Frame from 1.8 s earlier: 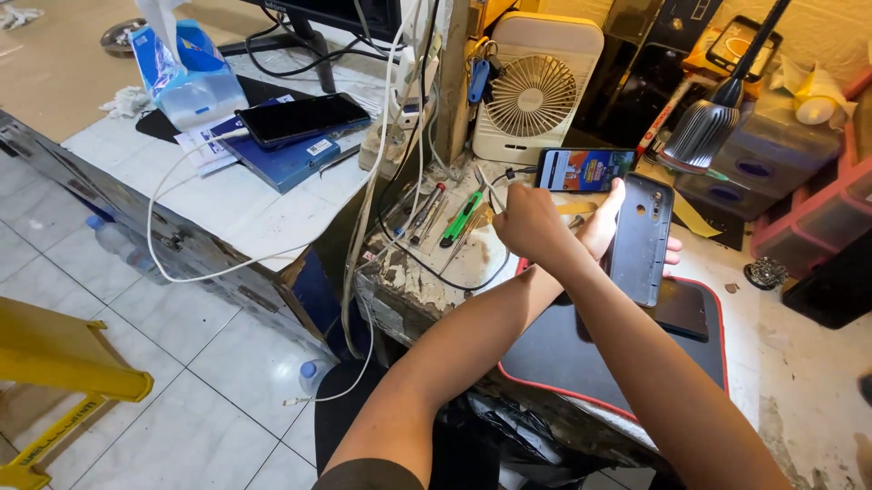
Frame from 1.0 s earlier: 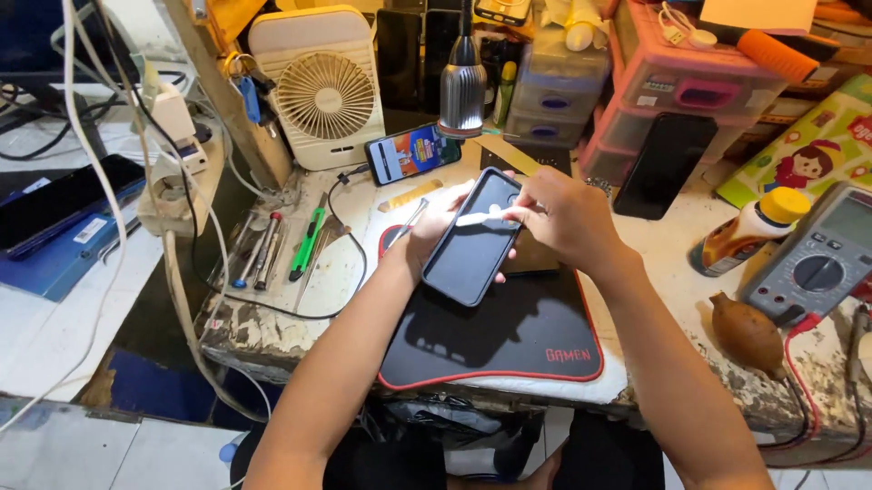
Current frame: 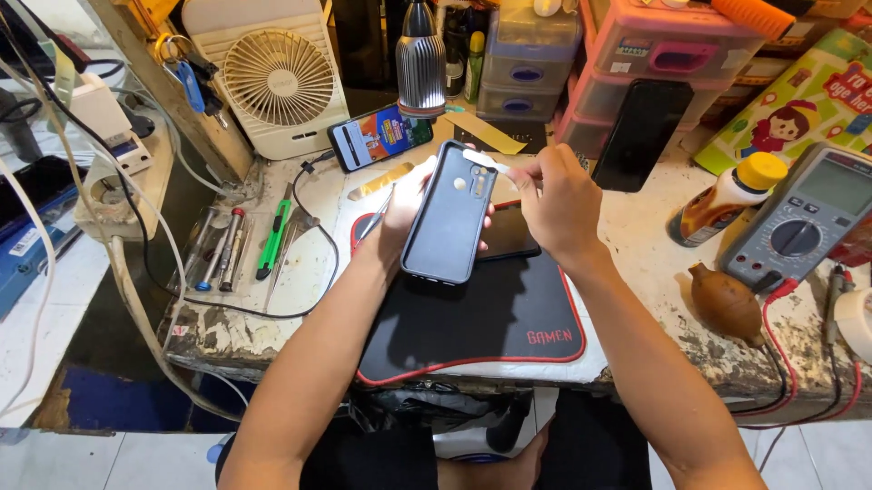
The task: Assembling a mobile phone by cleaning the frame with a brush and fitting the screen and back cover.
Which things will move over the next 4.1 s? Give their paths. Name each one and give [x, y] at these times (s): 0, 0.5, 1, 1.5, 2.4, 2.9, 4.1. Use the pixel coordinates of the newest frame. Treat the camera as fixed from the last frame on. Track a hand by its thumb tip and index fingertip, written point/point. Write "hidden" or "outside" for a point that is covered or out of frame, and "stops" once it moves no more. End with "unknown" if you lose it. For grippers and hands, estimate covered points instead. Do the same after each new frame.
black phone case: [450, 212] [446, 215] [445, 204] [446, 208] [445, 187] [442, 258] [324, 324]
white toothbrush: [500, 167] [505, 172] [531, 167] [528, 166] [475, 237] [471, 286] [408, 326]
left hand: [442, 159]/[490, 186] [436, 159]/[490, 186] [428, 151]/[479, 172] [436, 148]/[489, 176] [407, 143]/[456, 148] [381, 251]/[444, 198] [272, 380]/[245, 294]
right hand: [512, 169]/[528, 179] [517, 174]/[532, 186] [541, 166]/[551, 181] [540, 163]/[546, 176] [489, 233]/[496, 234] [490, 277]/[505, 275] [414, 318]/[435, 303]

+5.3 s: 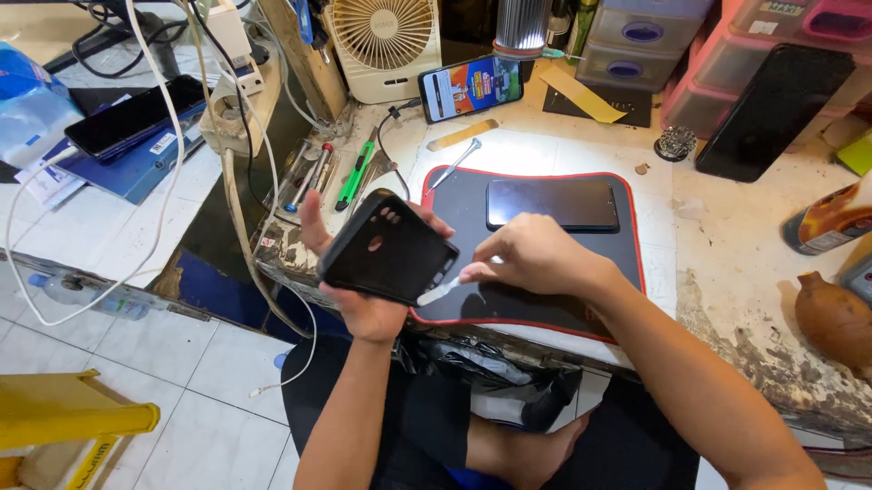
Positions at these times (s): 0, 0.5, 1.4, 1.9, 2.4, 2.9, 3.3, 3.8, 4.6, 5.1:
black phone case: [388, 250] [388, 252] [351, 294] [398, 385] [424, 310] [447, 346] [430, 349] [433, 351] [402, 369] [395, 380]
white toothbrush: [452, 283] [446, 285] [474, 221] [474, 228] [458, 284] [481, 260] [467, 294] [475, 277] [466, 307] [471, 304]
left hand: [312, 293]/[308, 192] [317, 297]/[308, 196] [302, 381]/[254, 248] [454, 437]/outside [372, 299]/[419, 237] [377, 343]/[457, 269] [366, 336]/[440, 276] [364, 328]/[446, 278] [322, 367]/[405, 299] [341, 412]/[376, 305]
right hand: [463, 263]/[475, 279] [452, 273]/[465, 284] [488, 216]/[504, 226] [483, 224]/[508, 234] [455, 274]/[469, 294] [475, 277]/[470, 213] [464, 295]/[457, 223] [473, 278]/[459, 182] [461, 309]/[455, 250] [470, 308]/[466, 264]

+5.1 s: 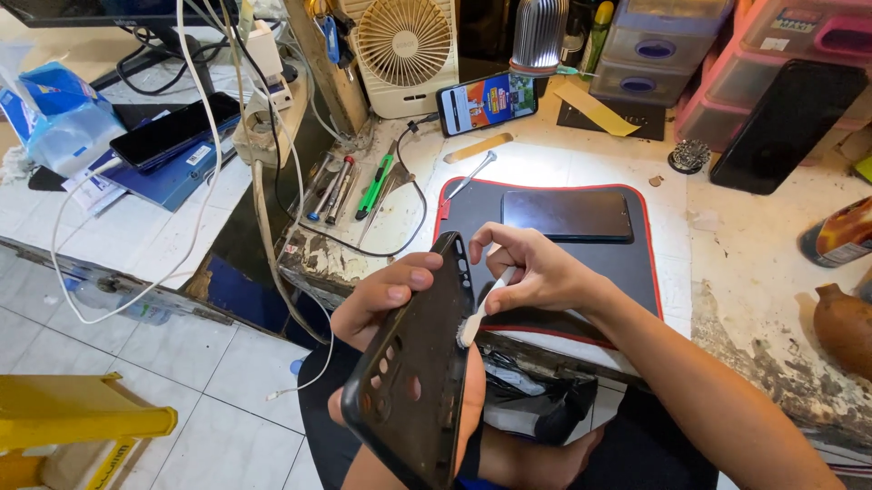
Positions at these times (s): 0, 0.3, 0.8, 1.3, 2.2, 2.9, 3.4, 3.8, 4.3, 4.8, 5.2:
black phone case: [413, 367] [421, 364] [445, 366] [450, 370] [472, 354] [461, 363] [415, 222] [425, 221] [417, 225] [407, 227] [411, 229]
white toothbrush: [484, 306] [485, 318] [478, 310] [481, 303] [512, 267] [521, 260] [498, 228] [505, 217] [498, 203] [464, 224] [467, 227]
left hand: [362, 395]/[395, 298] [437, 409]/[447, 311] [364, 348]/[450, 284] [371, 368]/[457, 306] [409, 390]/[481, 300] [388, 421]/[458, 323] [353, 238]/[404, 180] [364, 224]/[410, 173] [365, 228]/[400, 190] [351, 242]/[381, 200] [350, 247]/[389, 198]
right hand: [483, 309]/[479, 268] [484, 317]/[465, 273] [476, 318]/[461, 264] [484, 306]/[477, 253] [512, 274]/[502, 216] [518, 260]/[519, 221] [518, 224]/[520, 250] [524, 206]/[533, 244] [520, 209]/[503, 198] [512, 236]/[478, 220] [521, 239]/[483, 226]

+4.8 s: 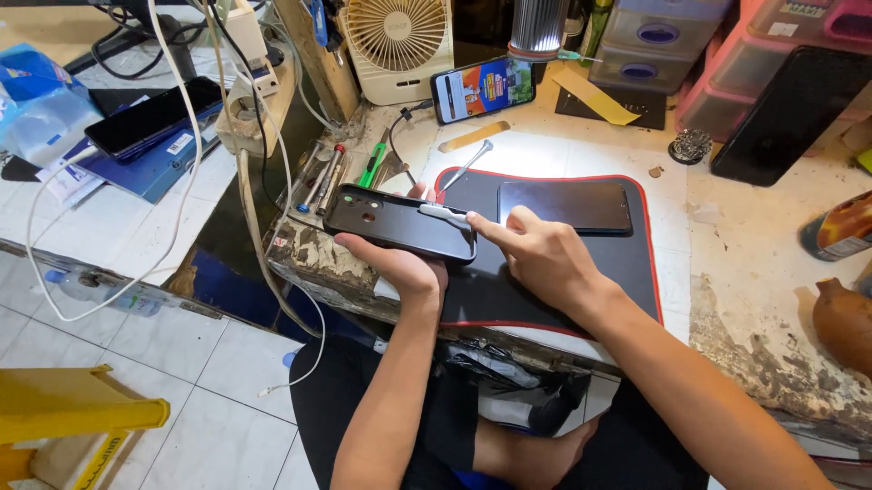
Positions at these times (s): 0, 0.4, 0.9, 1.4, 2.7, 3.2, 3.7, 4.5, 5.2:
black phone case: [401, 223] [405, 225] [412, 223] [461, 237] [459, 256] [467, 262] [468, 261] [414, 230] [437, 313]
white toothbrush: [459, 219] [463, 222] [462, 214] [462, 183] [503, 192] [508, 197] [495, 196] [497, 247] [478, 283]
left hand: [343, 239]/[374, 195] [342, 245]/[382, 193] [348, 235]/[415, 186] [389, 198]/[441, 163] [420, 203]/[489, 215] [446, 201]/[510, 221] [451, 204]/[512, 225] [368, 246]/[360, 186] [500, 326]/[445, 264]
right hand: [509, 232]/[474, 216] [518, 235]/[479, 222] [511, 233]/[475, 213] [502, 203]/[479, 192] [541, 195]/[523, 195] [548, 200]/[529, 199] [540, 200]/[517, 197] [537, 258]/[510, 252] [502, 320]/[487, 293]

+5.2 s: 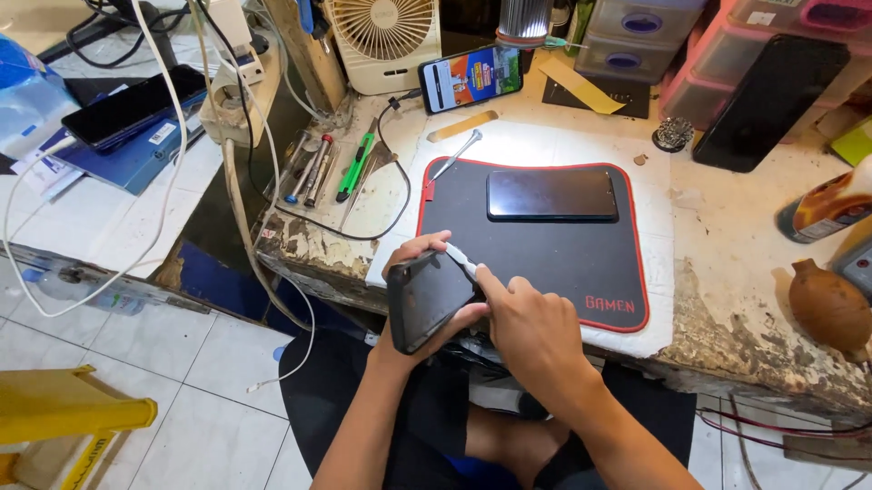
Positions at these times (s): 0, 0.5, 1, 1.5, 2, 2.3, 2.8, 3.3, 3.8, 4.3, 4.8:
black phone case: [429, 297] [432, 300] [433, 298] [434, 292] [429, 284] [434, 286] [430, 286] [425, 302] [394, 334] [414, 452] [409, 247]
white toothbrush: [469, 267] [476, 266] [482, 273] [479, 264] [487, 277] [482, 273] [495, 287] [549, 279] [542, 258] [547, 262] [554, 249]
left hand: [492, 308]/[437, 247] [486, 293]/[435, 254] [478, 290]/[435, 253] [477, 296]/[449, 265] [471, 288]/[441, 254] [475, 291]/[443, 249] [470, 293]/[434, 242] [467, 297]/[431, 250] [476, 322]/[428, 268] [315, 480]/[354, 439] [406, 238]/[436, 223]
right hand: [494, 302]/[478, 277] [510, 302]/[486, 271] [521, 307]/[495, 279] [522, 303]/[495, 274] [531, 313]/[506, 290] [525, 308]/[499, 284] [552, 324]/[526, 314] [579, 311]/[564, 287] [565, 281]/[550, 261] [573, 285]/[559, 267] [580, 275]/[566, 269]

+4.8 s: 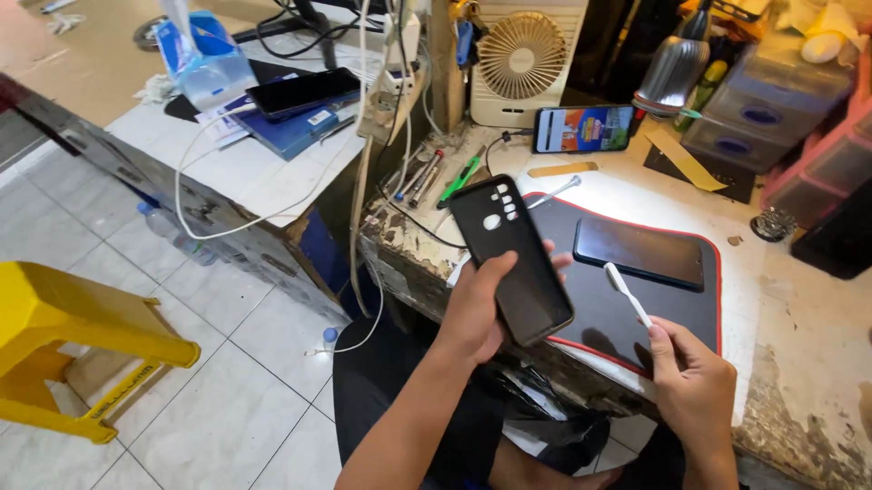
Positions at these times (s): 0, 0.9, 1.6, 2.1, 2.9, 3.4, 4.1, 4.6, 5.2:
black phone case: [511, 259] [595, 177] [551, 169] [554, 179] [580, 239] [601, 237] [607, 235] [600, 272] [598, 192]
white toothbrush: [634, 301] [625, 299] [597, 282] stops
dark smartphone with teal edge: [638, 253] [638, 253] [635, 245] [656, 242] [654, 269] [616, 234] [611, 232] [605, 269] [603, 189]
left hand: [513, 249]/[539, 244] [584, 161]/[590, 153] [553, 143]/[547, 147] [547, 160]/[553, 159] [593, 217]/[599, 216] [606, 220]/[618, 185] [592, 219]/[609, 184] [602, 255]/[634, 232] [586, 179]/[589, 149]
right hand: [657, 331]/[643, 322] [646, 322]/[633, 325] [657, 274]/[662, 230] [660, 288]/[682, 235] [690, 314]/[662, 253] [646, 259]/[660, 183] [681, 195]/[664, 207] [655, 214]/[658, 229] [609, 246]/[609, 215]

